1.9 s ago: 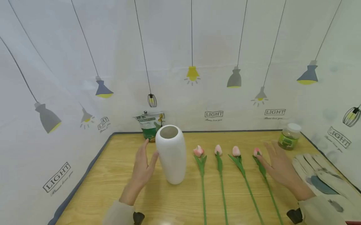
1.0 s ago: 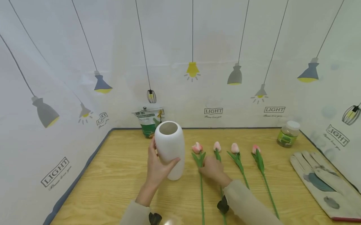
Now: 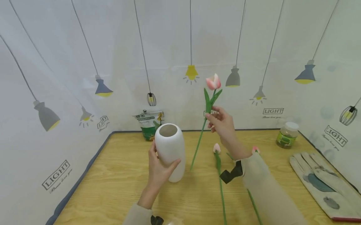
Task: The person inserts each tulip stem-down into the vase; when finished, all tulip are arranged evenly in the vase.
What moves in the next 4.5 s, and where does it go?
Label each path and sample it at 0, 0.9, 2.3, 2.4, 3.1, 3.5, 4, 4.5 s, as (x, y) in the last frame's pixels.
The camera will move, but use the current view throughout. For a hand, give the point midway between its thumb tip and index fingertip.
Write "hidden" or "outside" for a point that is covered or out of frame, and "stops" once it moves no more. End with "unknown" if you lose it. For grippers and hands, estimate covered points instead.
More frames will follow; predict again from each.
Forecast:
pink tulip with open bloom: (207, 114) (179, 116) (162, 127) stops
pale pink tulip: (219, 170) (219, 170) (219, 170) (215, 166) (210, 167) (206, 154) (216, 95) (200, 86)
right hand: (206, 111) (180, 114) (219, 164) (217, 166) (208, 166) (205, 149) (217, 93) (200, 85)

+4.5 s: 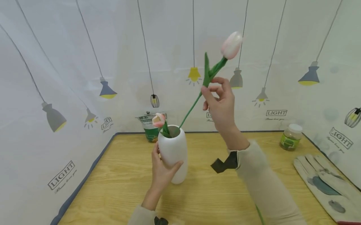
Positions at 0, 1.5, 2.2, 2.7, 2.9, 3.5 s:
pale pink tulip: (204, 89) (175, 124) stops
pink tulip: (241, 165) (241, 165) (236, 169) (219, 146) (209, 124) (204, 68)
right hand: (203, 87) (239, 157) (236, 166) (221, 140) (214, 121) (205, 68)

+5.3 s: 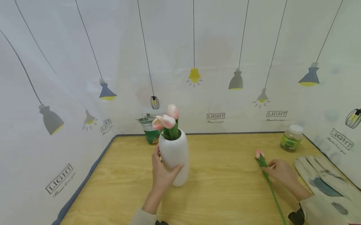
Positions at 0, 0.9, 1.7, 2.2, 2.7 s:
deeper pink tulip: (265, 172) (226, 131) (215, 93) (219, 79) (185, 124)
right hand: (259, 164) (224, 128) (215, 92) (217, 80) (185, 121)

